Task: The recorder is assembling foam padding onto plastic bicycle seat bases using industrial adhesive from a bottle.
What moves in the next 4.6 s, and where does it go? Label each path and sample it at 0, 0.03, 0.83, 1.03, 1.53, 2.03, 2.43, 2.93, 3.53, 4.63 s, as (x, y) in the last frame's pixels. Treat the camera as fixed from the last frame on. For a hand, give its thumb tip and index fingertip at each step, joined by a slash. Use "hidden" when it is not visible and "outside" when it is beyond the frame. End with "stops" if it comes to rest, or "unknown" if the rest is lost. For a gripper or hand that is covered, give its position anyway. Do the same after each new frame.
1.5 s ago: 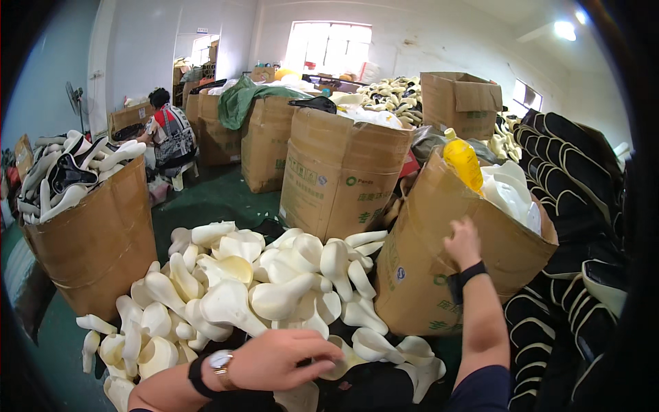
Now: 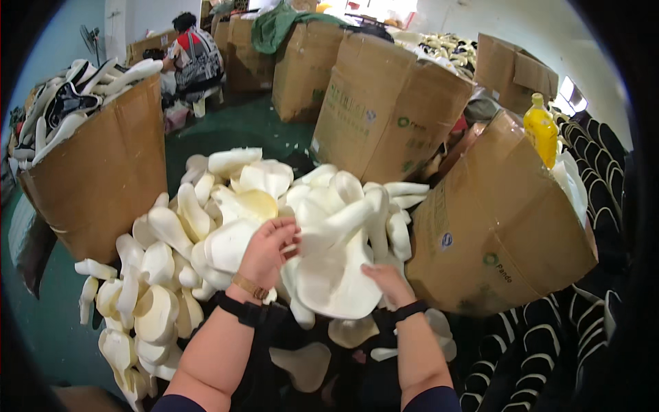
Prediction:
white foam saddle pad: (338, 278) (340, 275) (283, 260) (271, 248) (263, 240) (326, 283) (330, 310) (333, 306) (295, 319) (308, 307)
black plastic saddle base: hidden hidden hidden (279, 323) (310, 315) (406, 242) (373, 262) (410, 267) (348, 292) (332, 287)
left hand: (291, 229)/(293, 223) (287, 226)/(290, 221) (285, 209)/(272, 200) (266, 201)/(248, 189) (262, 201)/(245, 191) (315, 236)/(304, 215) (322, 238)/(320, 221) (313, 235)/(316, 223) (302, 231)/(317, 223) (306, 244)/(320, 230)
right hand: (363, 266)/(360, 273) (368, 266)/(365, 272) (323, 301)/(328, 298) (284, 324)/(285, 315) (332, 298)/(334, 289) (404, 288)/(411, 257) (405, 281)/(426, 248) (443, 261)/(437, 255) (403, 278)/(396, 267) (384, 271)/(370, 268)

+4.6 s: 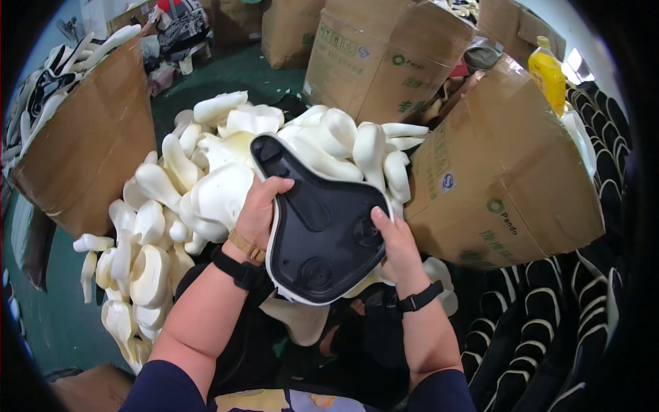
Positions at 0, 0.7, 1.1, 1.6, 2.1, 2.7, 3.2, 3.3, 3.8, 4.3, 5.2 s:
white foam saddle pad: (274, 242) (488, 223) hidden hidden hidden hidden hidden hidden hidden hidden hidden
black plastic saddle base: (319, 227) (470, 251) hidden hidden hidden hidden hidden hidden hidden hidden hidden
white foam saddle pad: (396, 261) (396, 261) (396, 261) (402, 256) (344, 211) (284, 179) (272, 182) (280, 183) (339, 274) (343, 261) (302, 261)
black plastic saddle base: hidden hidden hidden hidden hidden (317, 271) (406, 225) (425, 215) (431, 237) (398, 199) (347, 245)
left hand: (287, 177)/(303, 162) (318, 175)/(316, 168) (309, 173)/(310, 169) (320, 191)/(321, 190) (341, 201)/(338, 186) (293, 168)/(283, 155) (275, 150)/(261, 133) (305, 186)/(291, 148) (354, 291)/(366, 239) (345, 234)/(348, 217) (299, 170)/(336, 173)
right hand: (377, 207)/(363, 206) (508, 257)/(522, 240) (460, 356)/(466, 345) (399, 273)/(397, 271) (355, 231)/(350, 222) (326, 269)/(330, 267) (464, 182)/(451, 183) (494, 179)/(479, 177) (520, 214)/(503, 200) (440, 200)/(440, 190) (400, 228)/(400, 219)

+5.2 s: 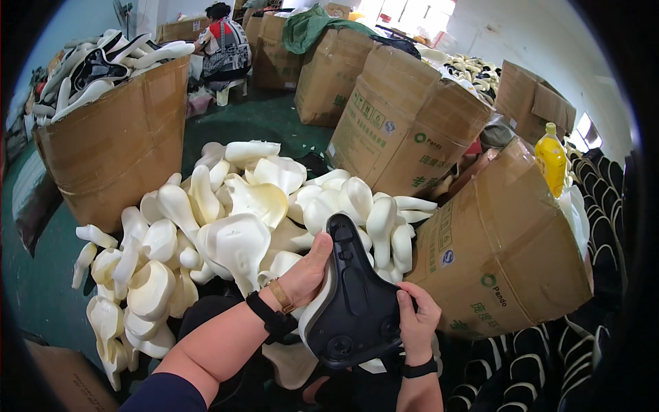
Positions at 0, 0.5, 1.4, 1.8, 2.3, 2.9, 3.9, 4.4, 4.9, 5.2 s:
white foam saddle pad: (314, 309) (309, 295) (295, 303) (295, 282) (440, 270) hidden hidden hidden hidden hidden
black plastic saddle base: (353, 302) (345, 295) (337, 293) (336, 286) (428, 296) hidden hidden hidden hidden hidden
white foam saddle pad: (333, 279) (333, 279) (333, 279) (333, 279) (333, 279) (333, 279) (335, 266) (313, 273) (320, 268) (327, 261)
black plastic saddle base: hidden hidden hidden hidden hidden hidden hidden (361, 314) (373, 320) (428, 318)
left hand: (324, 232)/(353, 239) (352, 261)/(346, 225) (341, 256)/(345, 234) (322, 230)/(322, 214) (336, 240)/(332, 222) (330, 239)/(329, 234) (342, 242)/(344, 237) (327, 216)/(338, 233) (326, 211)/(339, 224) (311, 207)/(328, 219)
right hand: (401, 292)/(402, 285) (393, 287)/(395, 281) (385, 283)/(397, 271) (384, 283)/(381, 273) (465, 301)/(478, 282) (411, 349)/(413, 334) (391, 284)/(386, 284) (362, 324)/(371, 313) (393, 332)/(400, 328) (460, 318)/(458, 312)

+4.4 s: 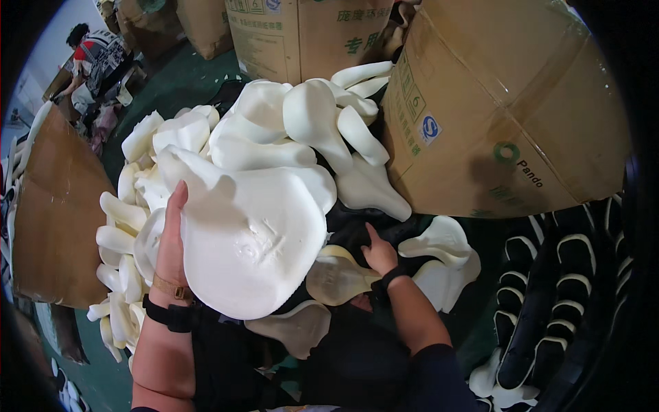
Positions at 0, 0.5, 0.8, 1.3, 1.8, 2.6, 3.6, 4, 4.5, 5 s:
white foam saddle pad: (250, 235) (248, 229) (236, 227) (240, 299) (226, 305) (245, 283) (233, 304) (227, 308) (224, 307) (220, 297)
black plastic saddle base: (355, 235) (372, 239) (430, 238) (284, 277) (270, 276) (345, 237) (266, 296) (262, 294) (256, 289) (259, 284)
left hand: (181, 184)/(223, 186) (171, 181)/(215, 176) (154, 189)/(198, 178) (184, 214)/(221, 184) (173, 218)/(208, 182) (181, 227)/(208, 184) (165, 207)/(200, 181) (161, 218)/(195, 196) (166, 219)/(204, 195) (242, 288)/(230, 219)
right hand: (362, 247)/(368, 229) (401, 246)/(409, 236) (481, 228)/(474, 216) (364, 252)/(357, 225) (362, 242)/(353, 222) (369, 240)/(353, 220) (334, 268)/(325, 248) (337, 261)/(328, 242) (330, 264)/(325, 239) (329, 244)/(322, 227)

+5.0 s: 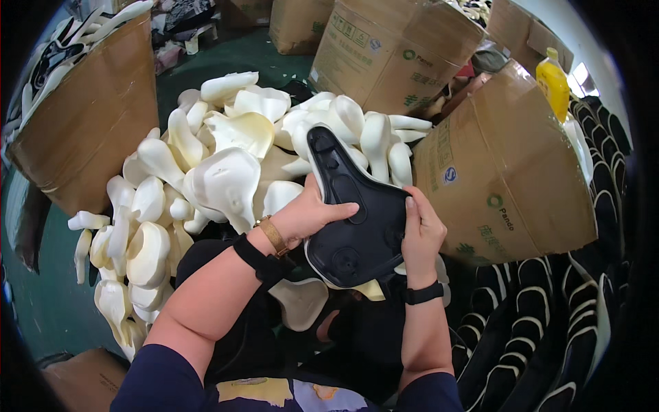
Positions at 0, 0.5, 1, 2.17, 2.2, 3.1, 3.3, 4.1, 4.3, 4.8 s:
white foam saddle pad: (311, 221) (312, 218) (304, 210) hidden hidden hidden hidden hidden hidden hidden
yellowed foam saddle pad: (369, 289) (369, 289) (369, 289) (369, 289) (369, 289) (438, 216) (391, 186) (277, 200) (293, 197) (350, 202)
black saddle base with tape patch: hidden hidden hidden hidden hidden hidden hidden (352, 265) (364, 275) (446, 196)
left hand: (359, 208)/(342, 172) (355, 198)/(351, 178) (346, 193)/(338, 172) (319, 166)/(330, 168) (320, 168)/(329, 170) (352, 223)/(353, 190) (353, 224)/(382, 180) (304, 122)/(323, 141) (312, 126)/(323, 139) (332, 154)/(330, 148)
right hand: (414, 199)/(411, 190) (420, 207)/(423, 195) (378, 229)/(414, 180) (437, 373)/(442, 366) (431, 364)/(436, 356) (413, 239)/(405, 235) (383, 201)/(370, 202) (364, 264)/(363, 266) (384, 270)/(381, 273) (482, 217)/(469, 204)

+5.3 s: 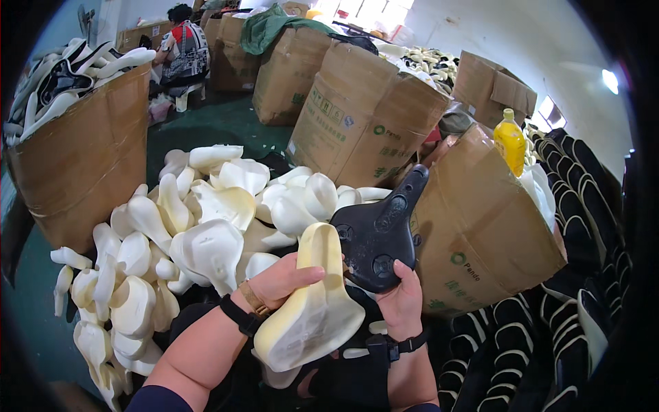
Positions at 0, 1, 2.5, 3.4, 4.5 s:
yellowed foam saddle pad: (311, 307) (358, 312) (343, 336) (331, 327) (331, 328)
black saddle base with tape patch: (379, 235) (370, 257) (372, 266) (348, 273) (344, 278)
left hand: (320, 270)/(339, 257) (329, 297)/(348, 268) (309, 270)/(333, 256) (307, 246)/(336, 264) (311, 247)/(336, 270)
right hand: (397, 263)/(388, 245) (394, 269)/(378, 266) (425, 252)/(413, 248) (376, 282)/(375, 279) (356, 289)/(365, 288)

